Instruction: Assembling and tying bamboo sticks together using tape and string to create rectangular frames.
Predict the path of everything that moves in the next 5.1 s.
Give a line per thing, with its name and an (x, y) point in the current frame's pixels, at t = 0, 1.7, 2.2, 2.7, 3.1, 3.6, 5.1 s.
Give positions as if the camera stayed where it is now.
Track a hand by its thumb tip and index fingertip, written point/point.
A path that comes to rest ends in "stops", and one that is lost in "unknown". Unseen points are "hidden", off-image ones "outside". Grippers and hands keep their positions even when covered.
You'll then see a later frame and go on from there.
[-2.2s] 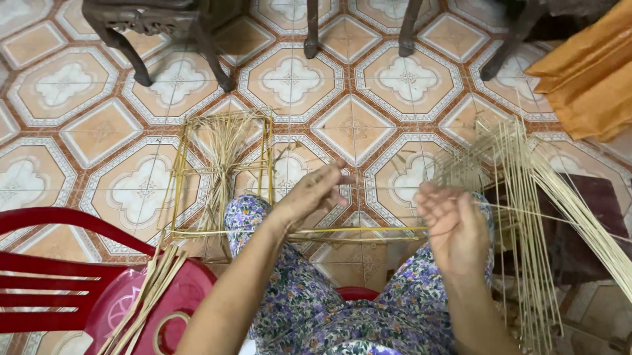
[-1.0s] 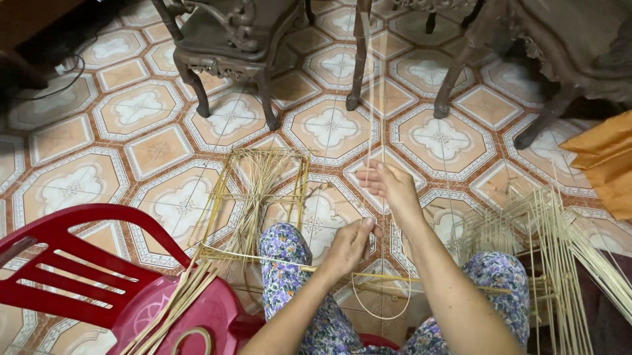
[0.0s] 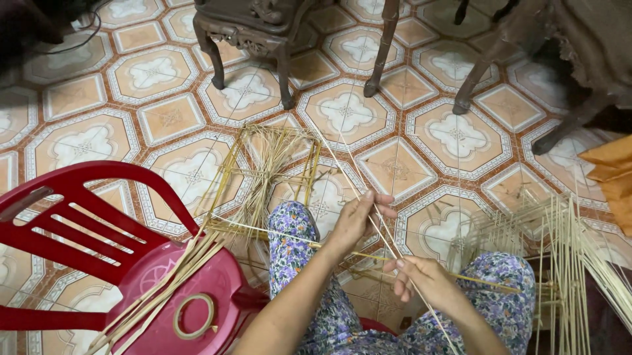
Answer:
yellow rectangular frame: (410, 265) (410, 265) (410, 265) (410, 265) (410, 265) (435, 272) (420, 263)
flat tan binding strip: (373, 273) (373, 273) (373, 273) (389, 183) (469, 231) (432, 182) (415, 184)
thin pale bamboo strand: (405, 266) (435, 272) (432, 282) (439, 279) (445, 277) (445, 273) (393, 257)
left hand: (370, 193)/(391, 201) (308, 178)/(326, 192) (369, 248)/(344, 242) (390, 211)/(397, 214) (431, 243)/(442, 240) (376, 230)/(381, 201) (368, 243)/(357, 249)
right hand: (402, 263)/(389, 269) (569, 342)/(552, 331) unknown

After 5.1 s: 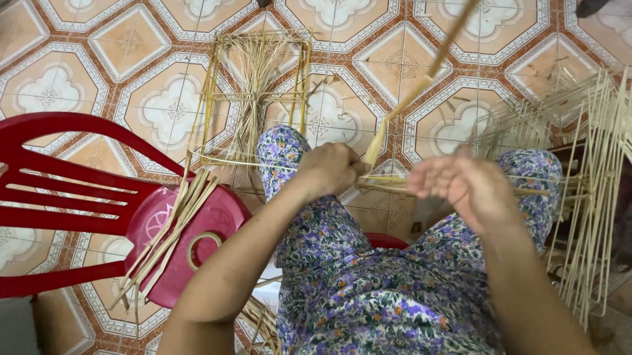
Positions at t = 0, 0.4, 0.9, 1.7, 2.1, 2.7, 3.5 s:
yellow rectangular frame: (420, 183) (434, 185) (437, 181) (429, 183) (427, 184) (429, 184) (459, 184)
flat tan binding strip: (420, 89) (367, 182) (393, 208) (385, 187) (370, 181) (399, 209) (439, 102)
thin pale bamboo strand: (395, 177) (437, 178) (352, 172) (356, 118) (344, 107) (264, 166) (251, 170)
left hand: (368, 166)/(357, 173) (365, 178)/(361, 190) (384, 165)/(385, 168) (374, 170)/(360, 163) (361, 157)/(351, 153) (347, 156)/(318, 112) (381, 183)/(384, 183)
right hand: (456, 148)/(420, 167) (371, 190)/(370, 179) (398, 214)/(389, 222) (390, 205)/(391, 190) (387, 199)/(384, 189) (394, 199)/(386, 214) (480, 84)/(445, 84)

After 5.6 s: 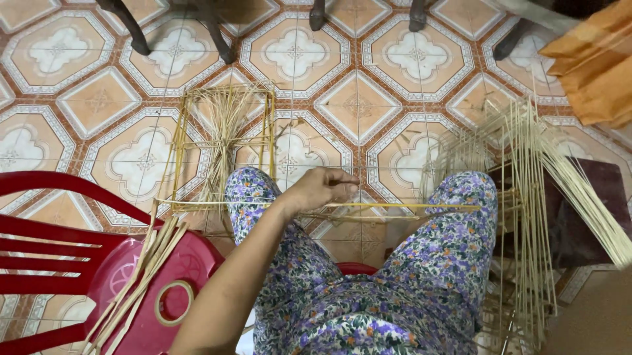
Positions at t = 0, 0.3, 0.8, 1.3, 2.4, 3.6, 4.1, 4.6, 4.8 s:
yellow rectangular frame: (377, 205) (364, 215) (364, 215) (364, 215) (379, 206) stops
flat tan binding strip: (346, 217) (346, 217) (346, 217) (346, 217) (346, 217) (400, 152) (369, 177) (360, 221) (396, 234)
thin pale bamboo strand: hidden (374, 172) (351, 267) (367, 290) (399, 215) (429, 201) (353, 199) (404, 203) (429, 203)
left hand: (355, 191)/(354, 186) (305, 143)/(324, 145) (328, 152)/(347, 161) (328, 150)/(343, 169) (358, 194)/(326, 202) (368, 182)/(374, 158) (344, 209)/(342, 203) (344, 213)/(348, 204) (347, 218)/(351, 204)

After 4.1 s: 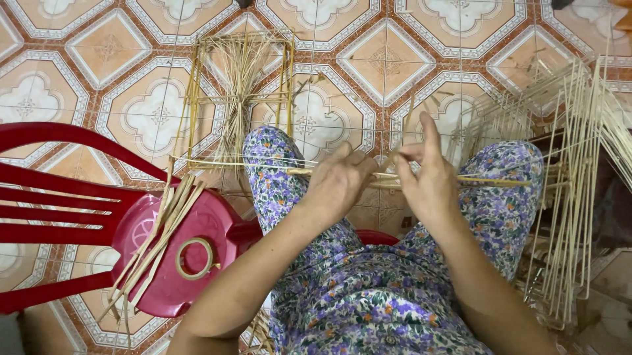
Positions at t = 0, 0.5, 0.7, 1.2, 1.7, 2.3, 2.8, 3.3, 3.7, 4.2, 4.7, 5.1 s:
flat tan binding strip: (403, 143) (386, 191) (428, 206) (394, 184) (391, 216) (400, 221) (400, 217) (420, 121) (380, 184) (422, 212) (436, 186) (442, 122)
thin pale bamboo strand: (380, 168) (436, 175) (466, 175) (459, 174) (463, 176) (443, 176) (405, 155) (385, 93) (385, 97) (365, 75) (267, 156) (271, 153)
left hand: (369, 178)/(368, 171) (369, 182)/(374, 173) (372, 188)/(377, 173) (378, 166)/(370, 173) (381, 174)/(374, 179) (414, 179)/(410, 166) (409, 149)/(408, 153) (391, 171)/(384, 160) (387, 167)/(380, 157) (374, 154)/(356, 118) (380, 163)/(388, 144) (375, 176)/(392, 168)
right hand: (400, 158)/(420, 123) (389, 200)/(390, 197) (416, 185)/(401, 190) (399, 202)/(398, 183) (386, 202)/(377, 202) (394, 211)/(387, 213) (399, 213)/(391, 218) (467, 148)/(434, 138) (395, 208)/(398, 181) (410, 191)/(400, 198) (426, 155)/(397, 154) (441, 124)/(420, 117)

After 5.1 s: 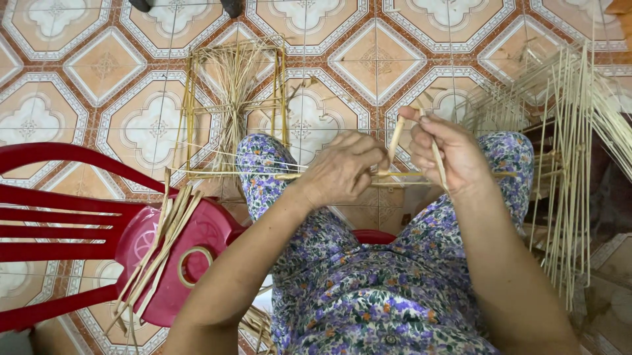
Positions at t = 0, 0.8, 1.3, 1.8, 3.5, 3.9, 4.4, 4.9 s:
flat tan binding strip: (420, 118) (377, 190) (430, 202) (380, 199) stops
thin pale bamboo strand: (257, 161) (247, 162) (260, 163) (243, 174) stops
thin pale bamboo strand: hidden hidden hidden hidden hidden (428, 198) (393, 212) (384, 201)
left hand: (364, 176)/(380, 167) (372, 180)/(370, 173) (389, 191)/(388, 171) (370, 174)/(367, 186) (396, 170)/(389, 179) (382, 146)/(388, 169) (384, 152)/(389, 173) (389, 164)/(390, 178)
right hand: (425, 120)/(405, 114) (444, 121)/(417, 142) (411, 173)/(391, 181) outside unknown

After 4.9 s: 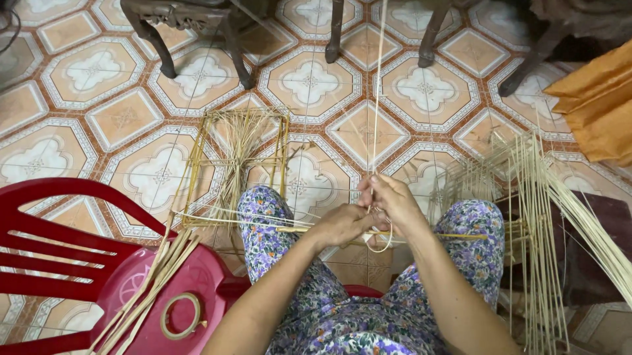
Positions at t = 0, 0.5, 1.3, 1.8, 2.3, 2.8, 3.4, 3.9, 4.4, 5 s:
flat tan binding strip: (373, 241) (373, 241) (373, 241) (373, 241) (373, 241) (376, 205) (393, 182) (396, 186) (392, 243) (385, 247)
thin pale bamboo strand: (378, 250) (404, 298) (398, 257) (432, 265) (414, 240) (430, 210) (433, 229) (448, 234) (436, 233) (436, 234)
left hand: (384, 217)/(384, 230) (375, 201)/(386, 221) (377, 203)/(371, 234) (374, 199)/(385, 214) (379, 208)/(350, 230) (374, 215)/(372, 210) (383, 218)/(379, 212) (382, 226)/(377, 218) (372, 237)/(369, 235) (365, 236)/(371, 230)
right hand: (374, 179)/(361, 188) (396, 260)/(394, 261) (520, 246)/(517, 245) (458, 264)/(455, 260) unknown

